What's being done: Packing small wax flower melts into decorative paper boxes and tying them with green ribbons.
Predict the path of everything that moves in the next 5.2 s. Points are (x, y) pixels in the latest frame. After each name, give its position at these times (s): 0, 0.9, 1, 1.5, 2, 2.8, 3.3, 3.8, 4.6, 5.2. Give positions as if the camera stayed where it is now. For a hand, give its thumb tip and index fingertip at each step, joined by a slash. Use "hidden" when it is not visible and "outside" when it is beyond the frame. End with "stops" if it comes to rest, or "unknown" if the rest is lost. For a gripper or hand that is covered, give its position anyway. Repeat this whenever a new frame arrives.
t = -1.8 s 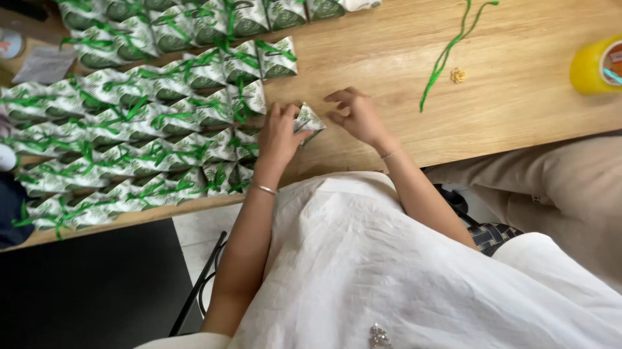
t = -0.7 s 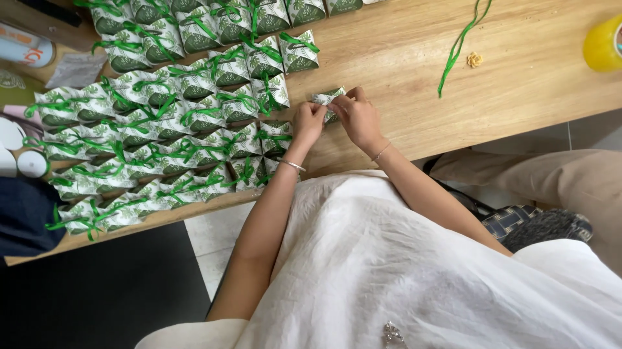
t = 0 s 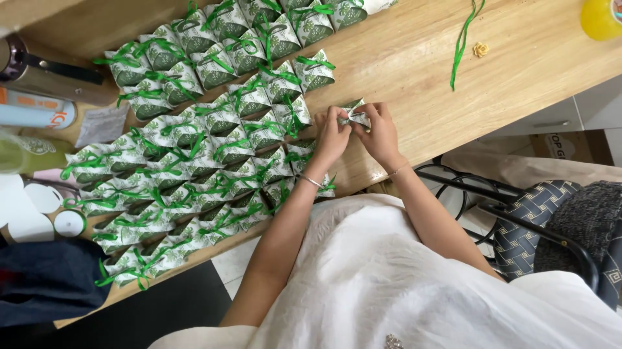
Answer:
left hand: (348, 126)/(344, 116) (349, 120)/(347, 114) (349, 120)/(347, 114) (348, 122)/(345, 117) (347, 122)/(345, 118) (338, 118)/(345, 110) (351, 111)/(348, 105) (360, 110)/(344, 107) (355, 113)/(352, 103) (360, 116)/(350, 110)
right hand: (354, 124)/(359, 110) (359, 125)/(359, 111) (358, 125)/(359, 112) (368, 120)/(371, 107) (380, 112)/(383, 102) (382, 110)/(379, 87) (377, 110)/(371, 97) (374, 111)/(370, 99) (362, 114)/(361, 108) (365, 109)/(367, 112)

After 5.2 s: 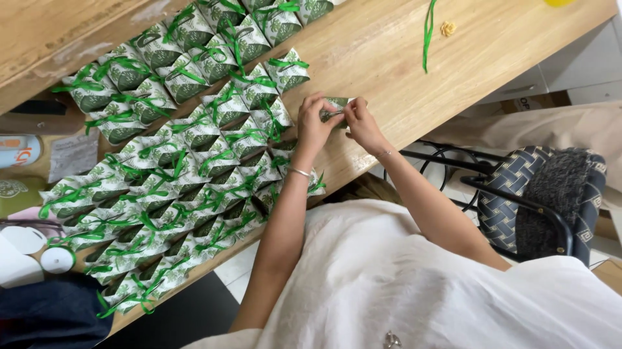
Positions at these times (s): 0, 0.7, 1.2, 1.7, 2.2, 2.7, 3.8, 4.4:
leaf-print paper box without ribbon: (335, 110) (342, 109) (343, 121) (357, 134) (359, 147) (391, 175) stops
white wax flower: hidden hidden hidden (340, 123) (356, 123) (371, 124) hidden hidden
printed plastic sachet: hidden hidden hidden (340, 125) (356, 123) (368, 123) (358, 138) (326, 142)
left hand: (341, 116)/(330, 111) (320, 121)/(326, 106) (329, 126)/(327, 108) (332, 144)/(327, 110) (325, 137)/(324, 118) (368, 131)/(360, 117) (356, 140)/(344, 125) (339, 140)/(330, 123)
right hand: (346, 108)/(348, 110) (355, 99)/(347, 105) (345, 135)/(342, 111) (340, 131)/(354, 120) (352, 132)/(366, 126) (370, 136)/(368, 113) (377, 143)/(373, 120) (346, 132)/(346, 130)

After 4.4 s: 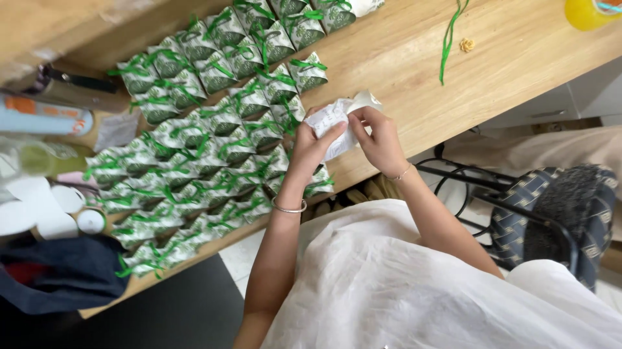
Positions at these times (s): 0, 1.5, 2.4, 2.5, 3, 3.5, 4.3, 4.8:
white wax flower: hidden hidden hidden hidden (363, 121) (370, 132) (375, 104) (383, 98)
printed plastic sachet: (331, 127) (355, 113) (365, 126) (367, 127) (363, 129) (361, 139) (305, 161) (307, 162)
left hand: (343, 124)/(336, 109) (347, 117)/(339, 110) (346, 133)/(344, 118) (328, 129)/(337, 113) (340, 130)/(328, 104) (356, 144)/(344, 116) (289, 168)/(276, 149) (292, 169)/(279, 149)
right hand: (351, 119)/(351, 118) (379, 112)/(375, 101) (376, 133)/(366, 120) (380, 133)/(373, 122) (384, 142)/(383, 133) (383, 136)/(366, 127) (401, 101)/(382, 79) (415, 96)/(395, 74)

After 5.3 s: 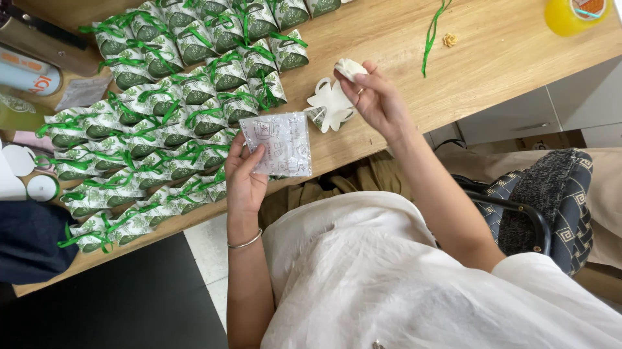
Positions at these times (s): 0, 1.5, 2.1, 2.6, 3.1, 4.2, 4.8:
white wax flower: (351, 71) (321, 45) stops
printed plastic sachet: (277, 144) (326, 146) (320, 121) (284, 125) (311, 113) stops
printed plastic sachet: (84, 93) (84, 93) (84, 93) (84, 93) (76, 76) (20, 45) (307, 112)
left hand: (260, 149)/(250, 129) (303, 133)/(301, 132) (290, 131)/(275, 121) (206, 129)/(188, 117) (85, 90)/(87, 92) (25, 66)/outside (313, 155)/(296, 130)
right hand: (358, 76)/(357, 62) (325, 108)/(333, 118) (329, 87)/(332, 97) (292, 139)/(289, 130) (319, 118)/(316, 106) (320, 122)/(335, 94) (317, 108)/(311, 111)

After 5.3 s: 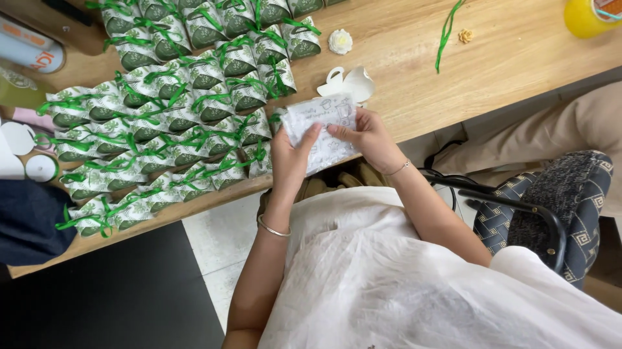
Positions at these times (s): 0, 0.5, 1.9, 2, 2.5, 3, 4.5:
leaf-print paper box without ribbon: (347, 87) (347, 87) (347, 87) (347, 87) (347, 87) (336, 106) outside
printed plastic sachet: (322, 134) (420, 35) outside outside stops
printed plastic sachet: (320, 130) (421, 35) outside outside outside stops
left hand: (317, 126)/(312, 119) (317, 93)/(310, 83) (306, 105)/(307, 103) (308, 104)/(309, 103) (318, 109)/(319, 107) (336, 131)/(329, 108) (305, 113)/(305, 104)
right hand: (332, 130)/(328, 120) (420, 40)/(441, 25) (415, 2)/outside (411, 8)/outside (395, 8)/outside (354, 115)/(348, 101) outside

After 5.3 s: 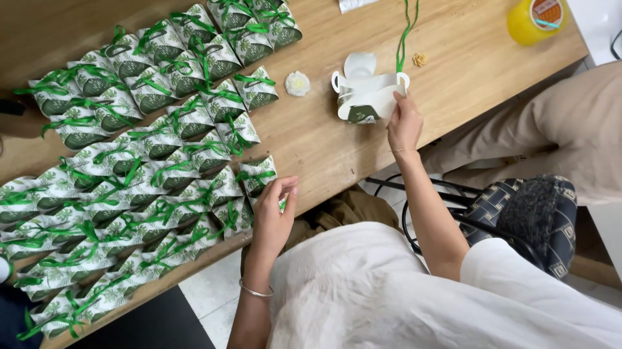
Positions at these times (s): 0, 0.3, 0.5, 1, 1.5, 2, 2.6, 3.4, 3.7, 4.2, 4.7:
leaf-print paper box without ribbon: (362, 89) (364, 104) stops
unfolded leaf-print paper box: (367, 103) (404, 73) (389, 66) (368, 84) (369, 86) (370, 78) stops
leaf-print box tied with green ribbon: (257, 88) (257, 88) (257, 88) (257, 88) (257, 88) (257, 88) (255, 82) (308, 162) stops
left hand: (295, 190)/(294, 181) (296, 204)/(294, 196) (293, 208)/(292, 200) (291, 218)/(291, 211) (298, 219)/(297, 211) (297, 217)/(295, 208) (281, 207)/(276, 196) (311, 170)/(303, 146) (317, 168)/(303, 150) (319, 169)/(303, 149) (319, 169)/(286, 131)
right hand: (398, 104)/(395, 92) (436, 74)/(439, 53) (424, 39)/(443, 10) (379, 66)/(388, 34) (361, 115)/(354, 99) (352, 111)/(354, 111) (258, 84)/(252, 66) (330, 162)/(330, 143) (323, 156)/(319, 149) (335, 147)/(332, 132) (311, 151)/(311, 148)

